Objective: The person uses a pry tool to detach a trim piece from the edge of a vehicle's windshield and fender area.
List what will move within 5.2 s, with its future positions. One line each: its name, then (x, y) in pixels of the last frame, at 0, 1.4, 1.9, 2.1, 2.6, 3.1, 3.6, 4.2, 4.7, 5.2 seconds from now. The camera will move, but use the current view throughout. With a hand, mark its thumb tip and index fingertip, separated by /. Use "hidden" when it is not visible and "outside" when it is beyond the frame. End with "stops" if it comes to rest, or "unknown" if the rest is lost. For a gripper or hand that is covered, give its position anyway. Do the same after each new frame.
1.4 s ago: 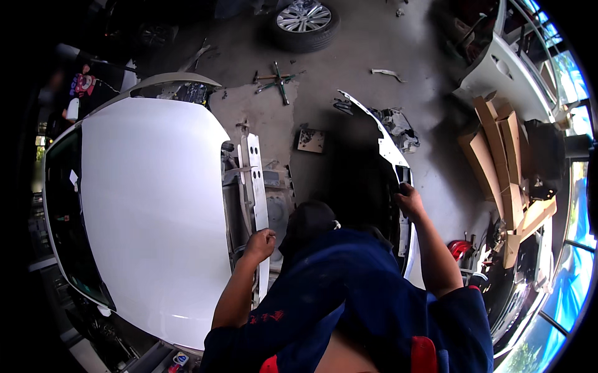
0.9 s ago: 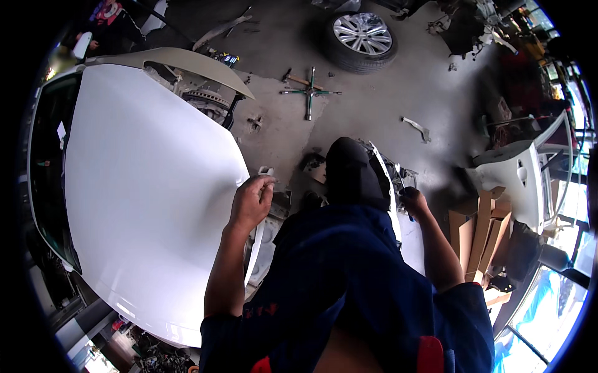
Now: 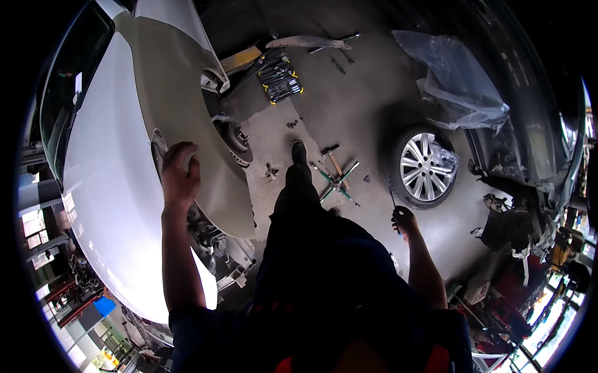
blue-handled pry tool: (397, 213) (316, 71) (316, 71) (316, 71) (316, 71) (316, 71) (316, 71) hidden hidden hidden
green-handled screwdriver: hidden (279, 78) (295, 68) (303, 64) (327, 53) outside (107, 18) stops
right hand: (393, 211)/(393, 208) (299, 79)/(294, 77) (281, 80)/(282, 80) (283, 80)/(284, 79) (325, 56)/(327, 57) outside (98, 21)/(102, 22) (100, 25)/(104, 27) (102, 26)/(103, 28) (107, 25)/(109, 25)

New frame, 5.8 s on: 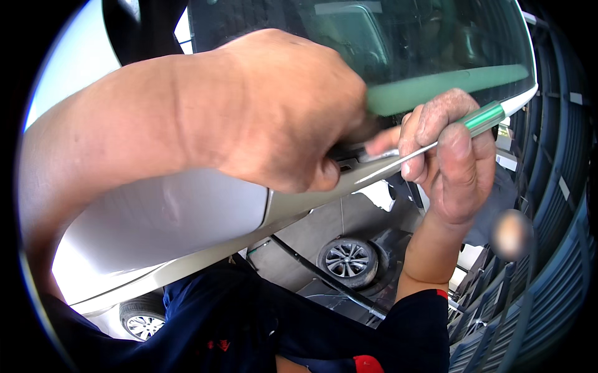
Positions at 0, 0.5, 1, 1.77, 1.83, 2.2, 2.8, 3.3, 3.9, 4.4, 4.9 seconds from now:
green-handled screwdriver: (443, 141) (425, 36) (388, 40) (373, 182) (370, 183) (354, 191) (347, 217) (356, 223) (364, 217) (370, 223) (395, 218)
black plastic cowl trim: (346, 152) (339, 60) (217, 77) (241, 137) (240, 138) (249, 158) (255, 180) (257, 184) (258, 181) (269, 187) (274, 186)
left hand: (307, 147)/(304, 137) (281, 78)/(273, 58) (308, 42)/(284, 36) (318, 132)/(309, 114) (316, 131)/(306, 114) (318, 139)/(308, 120) (309, 147)/(300, 128) (301, 149)/(293, 132) (299, 139)/(291, 125) (334, 161)/(326, 147) (332, 162)/(323, 149)
right hand: (460, 130)/(421, 127) (410, 28)/(403, 41) (358, 37)/(357, 49) (310, 185)/(331, 161) (309, 183)/(327, 162) (298, 218)/(330, 180) (301, 228)/(326, 201) (315, 232)/(341, 207) (334, 226)/(358, 200) (360, 236)/(364, 215) (404, 241)/(389, 208)

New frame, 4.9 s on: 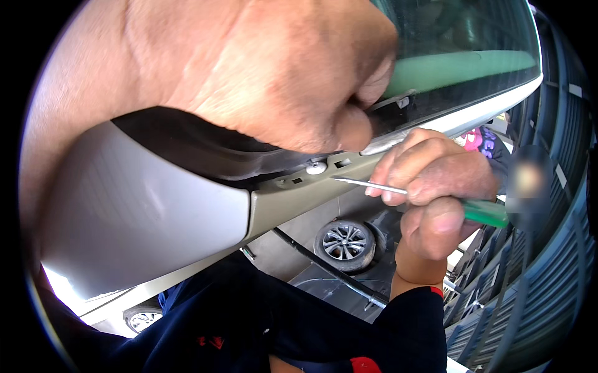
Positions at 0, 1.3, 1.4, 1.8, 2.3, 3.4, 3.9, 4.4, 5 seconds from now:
green-handled screwdriver: (432, 200) (416, 173) (418, 173) (413, 178) (389, 209) (369, 206) (399, 194) (422, 188) (498, 183)
black plastic cowl trim: (257, 160) (251, 141) (252, 140) (252, 141) (235, 143) (218, 141) (233, 138) (258, 139) (279, 133)
left hand: (335, 125)/(322, 111) (331, 97)/(317, 84) (330, 96)/(316, 83) (331, 96)/(316, 82) (291, 85)/(275, 75) (209, 78)/(198, 73) (288, 91)/(270, 79) (335, 95)/(321, 82) (363, 100)/(343, 88)
right hand: (451, 235)/(419, 186) (399, 188)/(389, 156) (399, 188)/(389, 156) (405, 206)/(392, 165) (345, 229)/(369, 189) (328, 221)/(349, 175) (378, 231)/(376, 162) (403, 210)/(398, 163) (545, 177)/(483, 171)

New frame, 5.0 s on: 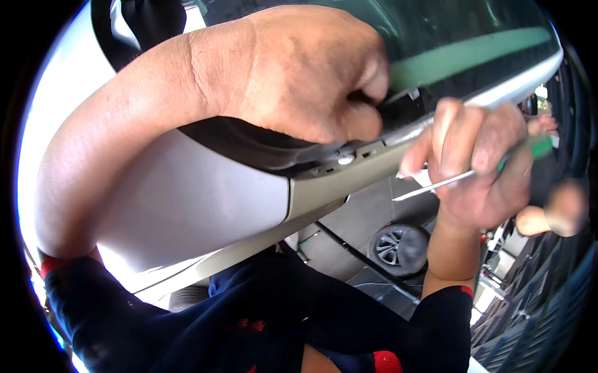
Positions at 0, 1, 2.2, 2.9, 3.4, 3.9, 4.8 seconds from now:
green-handled screwdriver: (478, 172) (296, 226) (400, 159) (381, 152) (376, 155) (396, 183) (405, 212)
black plastic cowl trim: (297, 151) (269, 134) (293, 76) (229, 61) (220, 57) (210, 26) hidden
left hand: (358, 117)/(340, 111) (339, 112)/(310, 113) (344, 155)/(348, 114) (331, 151)/(312, 117) (323, 146)/(306, 125) (355, 202)/(376, 160) (346, 213)/(382, 199)
right hand: (528, 159)/(466, 163) (331, 227)/(294, 182) (386, 159)/(386, 168) (371, 157)/(372, 160) (365, 158)/(365, 152) (392, 176)/(384, 160) (395, 225)/(393, 208)

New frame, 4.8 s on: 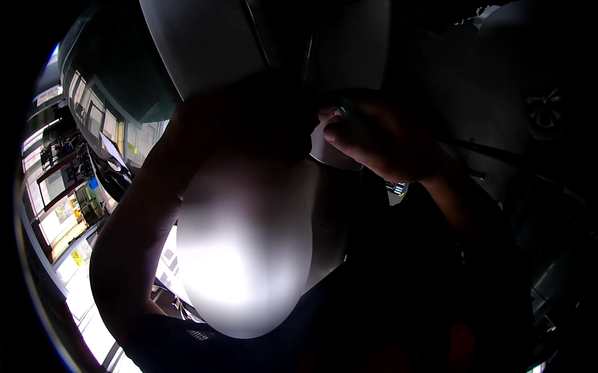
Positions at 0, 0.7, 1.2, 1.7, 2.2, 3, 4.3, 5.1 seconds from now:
black plastic cowl trim: hidden (176, 209) (176, 209) (219, 129) (218, 139) (205, 147) (151, 208) (206, 199)
left hand: (279, 178)/(294, 135) (249, 174)/(273, 108) (205, 158)/(146, 115) (233, 160)/(194, 174) (218, 169)/(193, 163) (223, 160)/(194, 177) (228, 158)/(228, 148) (206, 216)/(206, 214)
right hand: (334, 142)/(320, 124) (406, 168)/(406, 172) (249, 116)/(287, 123) (252, 121)/(286, 121) (250, 119)/(282, 126) (249, 125)/(290, 118) (241, 132)/(285, 125) (238, 122)/(277, 117)

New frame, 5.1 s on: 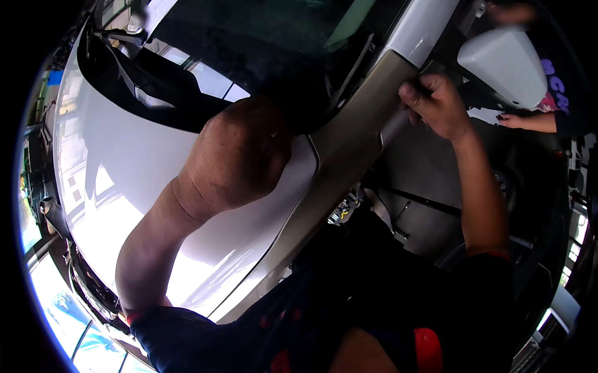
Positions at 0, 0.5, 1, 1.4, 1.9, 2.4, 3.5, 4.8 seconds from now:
green-handled screwdriver: hidden hidden hidden (389, 258) (362, 266) (347, 286) (254, 305) hidden
left hand: (279, 141)/(283, 137) (281, 156)/(286, 143) (310, 289)/(309, 285) (308, 327)/(306, 325) (291, 336)/(292, 333) (272, 341)/(275, 338) (260, 346)/(264, 343) (143, 304)/(145, 304)
right hand: (399, 88)/(405, 107) (411, 167)/(409, 174) (391, 245)/(388, 242) (389, 256)/(388, 253) (361, 268)/(365, 266) (343, 283)/(348, 280) (255, 309)/(258, 308) (182, 300)/(186, 296)

